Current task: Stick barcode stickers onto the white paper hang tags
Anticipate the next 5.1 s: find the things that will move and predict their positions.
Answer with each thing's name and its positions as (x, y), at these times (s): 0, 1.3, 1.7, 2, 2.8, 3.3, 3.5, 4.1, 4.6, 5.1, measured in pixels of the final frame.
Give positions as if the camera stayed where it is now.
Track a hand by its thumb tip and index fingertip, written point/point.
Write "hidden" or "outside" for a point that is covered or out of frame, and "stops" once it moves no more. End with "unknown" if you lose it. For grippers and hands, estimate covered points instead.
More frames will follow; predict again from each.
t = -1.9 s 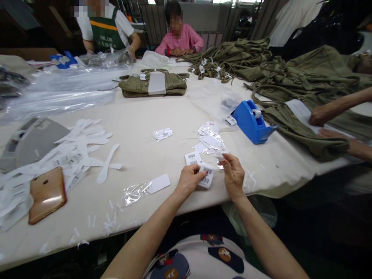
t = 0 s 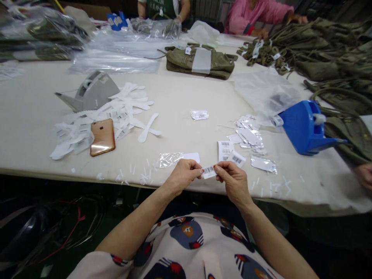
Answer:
single barcode sticker: (209, 171) (191, 157) (203, 168) (205, 173) (207, 165) (194, 164) (196, 164) (203, 170) (200, 170) (189, 158)
left hand: (203, 172)/(203, 174) (189, 155)/(186, 157) (202, 171)/(199, 170) (203, 175)/(202, 175) (205, 169)/(201, 172) (191, 168)/(187, 170) (193, 169)/(189, 171) (199, 173)/(195, 175) (193, 172)/(192, 169) (181, 164)/(183, 167)
right hand: (216, 168)/(216, 168) (215, 170)/(214, 171) (212, 169)/(214, 163) (208, 172)/(209, 167) (217, 167)/(221, 163) (226, 192)/(225, 193) (229, 190)/(227, 189) (237, 186)/(237, 180) (207, 168)/(208, 169) (193, 156)/(195, 158)

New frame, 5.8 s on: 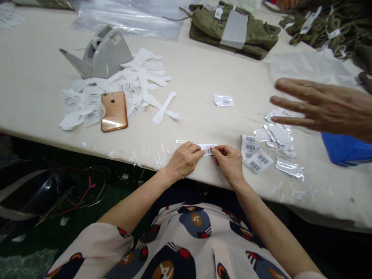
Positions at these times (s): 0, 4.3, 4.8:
long white paper strip: hidden (254, 96) (248, 101)
left hand: (201, 156)/(203, 155) (332, 53)/(326, 49) (249, 100)/(251, 96)

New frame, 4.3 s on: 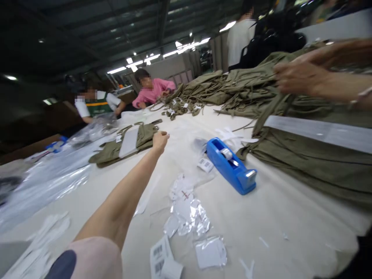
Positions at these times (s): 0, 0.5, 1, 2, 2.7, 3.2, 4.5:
long white paper strip: (148, 194) (150, 197) (160, 186) (194, 122) (209, 169) stops
left hand: (171, 136)/(169, 134) (156, 190)/(154, 186) (157, 192)/(157, 188) (197, 115)/(195, 115) outside outside outside

